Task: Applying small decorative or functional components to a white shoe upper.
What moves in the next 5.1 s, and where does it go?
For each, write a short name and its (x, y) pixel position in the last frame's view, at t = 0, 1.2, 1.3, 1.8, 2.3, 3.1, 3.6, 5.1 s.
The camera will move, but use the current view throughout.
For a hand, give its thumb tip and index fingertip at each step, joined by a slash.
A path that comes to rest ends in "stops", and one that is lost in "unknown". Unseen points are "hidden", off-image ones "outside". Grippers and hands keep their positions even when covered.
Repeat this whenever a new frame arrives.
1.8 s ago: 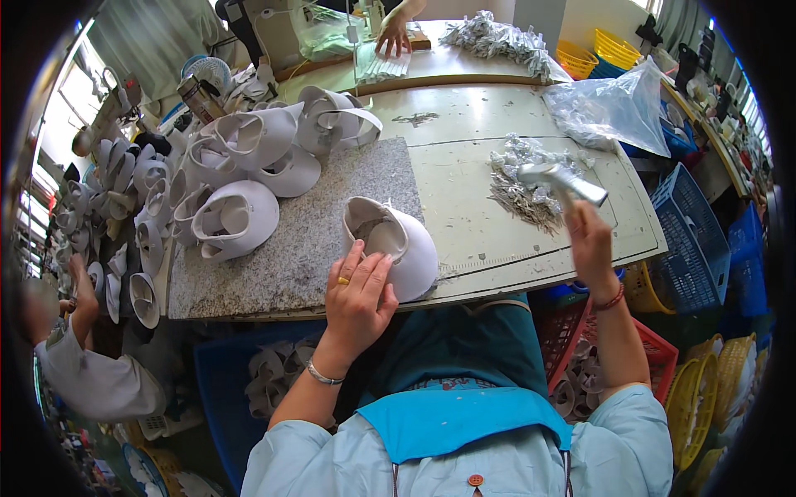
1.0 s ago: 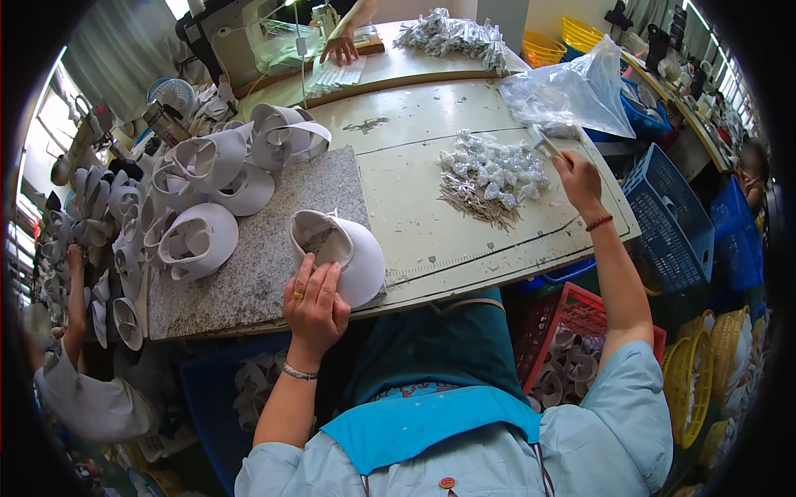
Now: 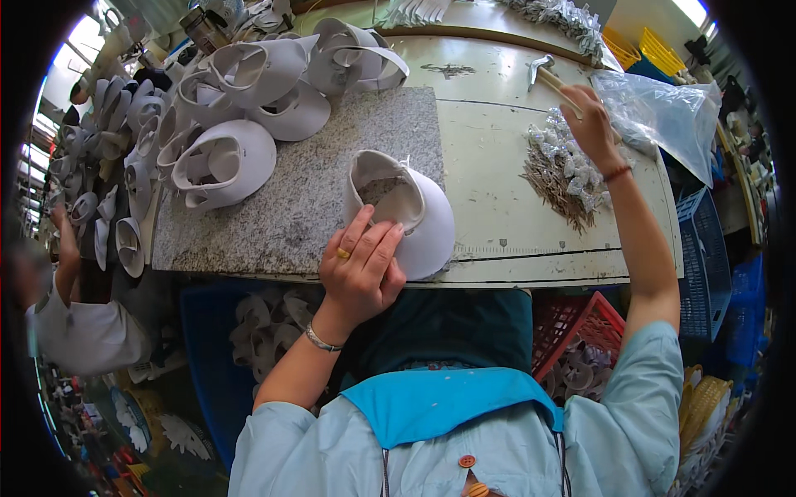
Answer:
hammer with wooden handle: (562, 93) hidden hidden hidden (591, 167) (591, 167) (591, 167) hidden
white shoe upper: (403, 214) (368, 218) stops
thin white and tan strip: hidden (484, 315) (479, 326) (486, 329) (456, 329) (443, 326) stops
left hand: (389, 259)/(398, 229) (477, 327)/(490, 321) (472, 317)/(489, 320) (418, 297)/(428, 296) (412, 316)/(428, 312) (425, 328)/(429, 319) (439, 345)/(442, 333) (437, 328)/(442, 318)
right hand: (566, 109)/(563, 91) (495, 337)/(493, 328) (492, 350)/(490, 342) (531, 347)/(522, 349) (539, 348)/(537, 351) (445, 336)/(447, 326) (444, 337)/(434, 324) (453, 334)/(451, 326)

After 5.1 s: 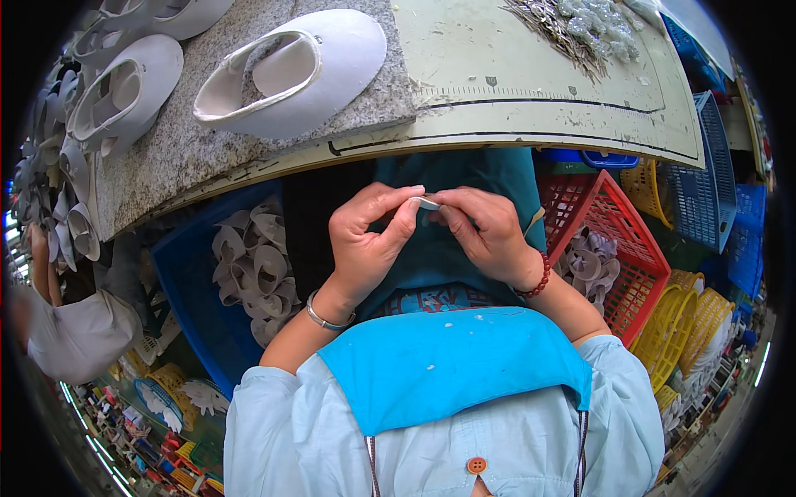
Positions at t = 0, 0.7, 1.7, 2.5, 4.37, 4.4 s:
white shoe upper: (294, 75) (294, 75) (294, 75) (294, 75) (326, 106) (332, 110)
thin white and tan strip: (429, 204) (428, 200) (435, 206) (434, 217) (473, 155) (471, 153)
left hand: (416, 206)/(421, 191) (417, 210)/(422, 193) (419, 207)/(426, 199) (421, 214)/(428, 206) (314, 90)/(307, 41) (320, 95)/(312, 42)
right hand: (441, 213)/(436, 202) (446, 202)/(436, 192) (430, 224)/(425, 167) (442, 211)/(426, 187) (481, 162)/(461, 154) (476, 160)/(456, 152)

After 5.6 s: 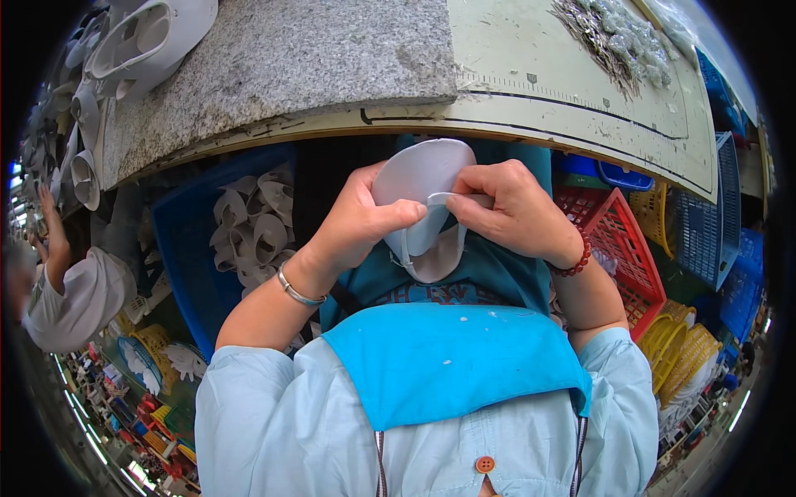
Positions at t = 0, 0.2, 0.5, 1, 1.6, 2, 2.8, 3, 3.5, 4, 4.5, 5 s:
thin white and tan strip: (445, 199) (449, 198) (459, 202) (474, 212) (542, 201) (542, 210) (537, 182) (543, 156) (564, 144) (571, 165) (563, 156) (566, 167)
white shoe upper: (152, 40) (152, 40) (152, 40) (152, 40) (152, 40) (154, 37) (430, 53) stops
left hand: (424, 208)/(438, 176) (440, 206)/(441, 177) (434, 201)/(435, 180) (442, 212)/(441, 198) (221, 213)/(211, 194) (154, 55)/(156, 38) (529, 138)/(550, 110) (527, 138)/(547, 121) (540, 139)/(560, 121) (555, 164)/(559, 148) (544, 158)/(548, 150) (550, 187)/(559, 158)
right hand: (456, 204)/(471, 208) (453, 205)/(469, 209) (463, 211)/(474, 209) (457, 215)/(468, 213) (456, 197)/(457, 203) (460, 209)/(458, 205) (536, 145)/(522, 126) (525, 151)/(524, 125) (538, 146)/(549, 108) (540, 164)/(594, 91) (551, 159)/(574, 115) (543, 168)/(569, 120)

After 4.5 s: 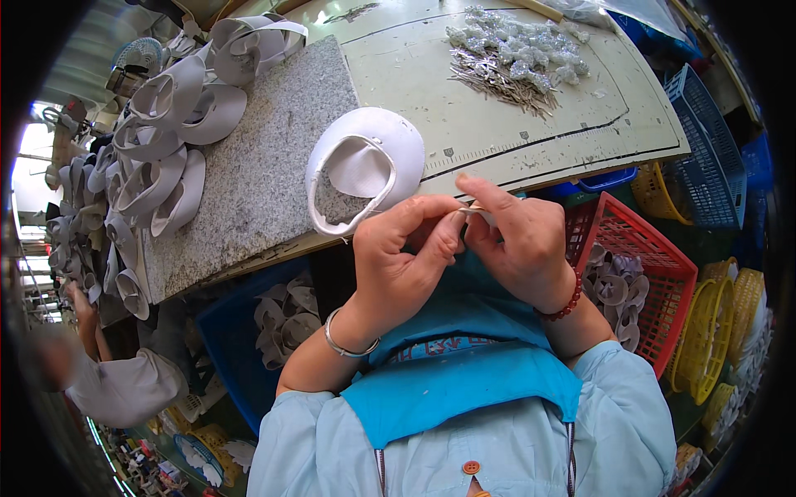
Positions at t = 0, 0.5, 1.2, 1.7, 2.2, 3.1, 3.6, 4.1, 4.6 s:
thin white and tan strip: (476, 212) (483, 219) (501, 232) (511, 235) (508, 241) (491, 249) (489, 252) (494, 265) (487, 232)
left hand: (457, 222)/(460, 214) (476, 241)/(472, 216) (479, 223)/(479, 211) (502, 252)/(517, 208) (493, 244)/(495, 225) (470, 233)/(476, 215) (474, 240)/(476, 224) (484, 259)/(490, 245) (485, 250)/(488, 242)
right hand: (476, 215)/(468, 177) (472, 226)/(466, 183) (477, 226)/(479, 170) (527, 246)/(522, 148) (530, 247)/(521, 161) (488, 242)/(484, 233) (481, 234)/(482, 206) (483, 225)/(473, 217) (497, 233)/(476, 220)

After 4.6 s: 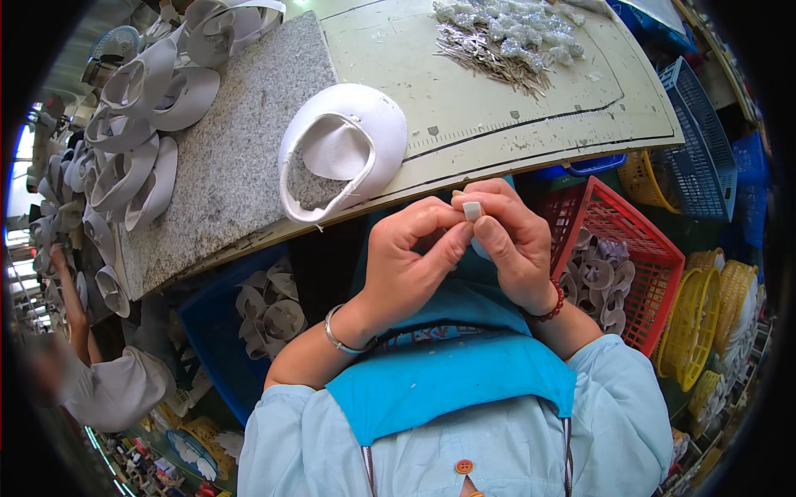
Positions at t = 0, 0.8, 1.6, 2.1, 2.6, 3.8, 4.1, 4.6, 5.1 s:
thin white and tan strip: (474, 216) (458, 224) (465, 203) (442, 207) (397, 179) (410, 270) (415, 269) (505, 259) (397, 267)
white shoe upper: (342, 150) (342, 150) (342, 150) (337, 140) (369, 210) (411, 277) (411, 278) (397, 279) hidden
left hand: (473, 236)/(475, 227) (441, 221)/(448, 195) (363, 135)/(348, 89) (340, 119)/(318, 78) (381, 209)/(341, 147) (383, 276)/(395, 231) (403, 279)/(396, 230) (392, 291)/(375, 280) (154, 233)/(137, 216)
right hand: (485, 218)/(462, 203) (483, 225)/(472, 224) (482, 215)/(465, 217) (468, 209)/(446, 224) (421, 179)/(403, 209) (425, 266)/(433, 269) (422, 267)/(438, 269) (409, 274)/(429, 275) (405, 271)/(410, 267)

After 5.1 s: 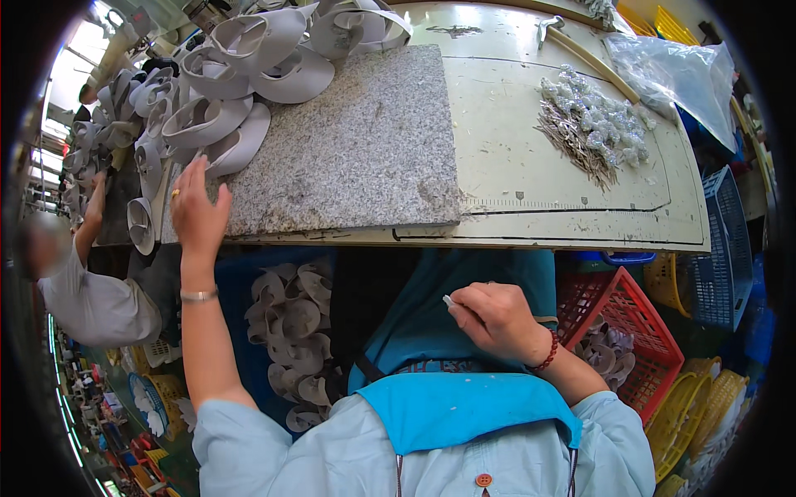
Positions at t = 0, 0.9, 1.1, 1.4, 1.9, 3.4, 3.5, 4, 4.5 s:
thin white and tan strip: (450, 302) (464, 205) (463, 221) (469, 262) (456, 292) (468, 298) (470, 298) (475, 309) (471, 305)
white shoe upper: (239, 142) (431, 215) (433, 220) (444, 274) (450, 300) (457, 309) (456, 308) (458, 316) (456, 319)
left hand: (221, 188)/(210, 164) (429, 198)/(418, 157) (436, 204)/(427, 182) (442, 258)/(446, 245) (453, 292)/(456, 282) (455, 295)/(461, 289) (464, 299)/(465, 288) (468, 312)/(467, 291) (468, 316)/(466, 309)
right hand: (456, 307)/(462, 305) (472, 220)/(469, 210) (475, 234)/(469, 221) (478, 272)/(471, 266) (462, 300)/(479, 300) (477, 305)/(483, 311) (477, 305)/(485, 312) (480, 312)/(490, 317) (473, 317)/(485, 321)

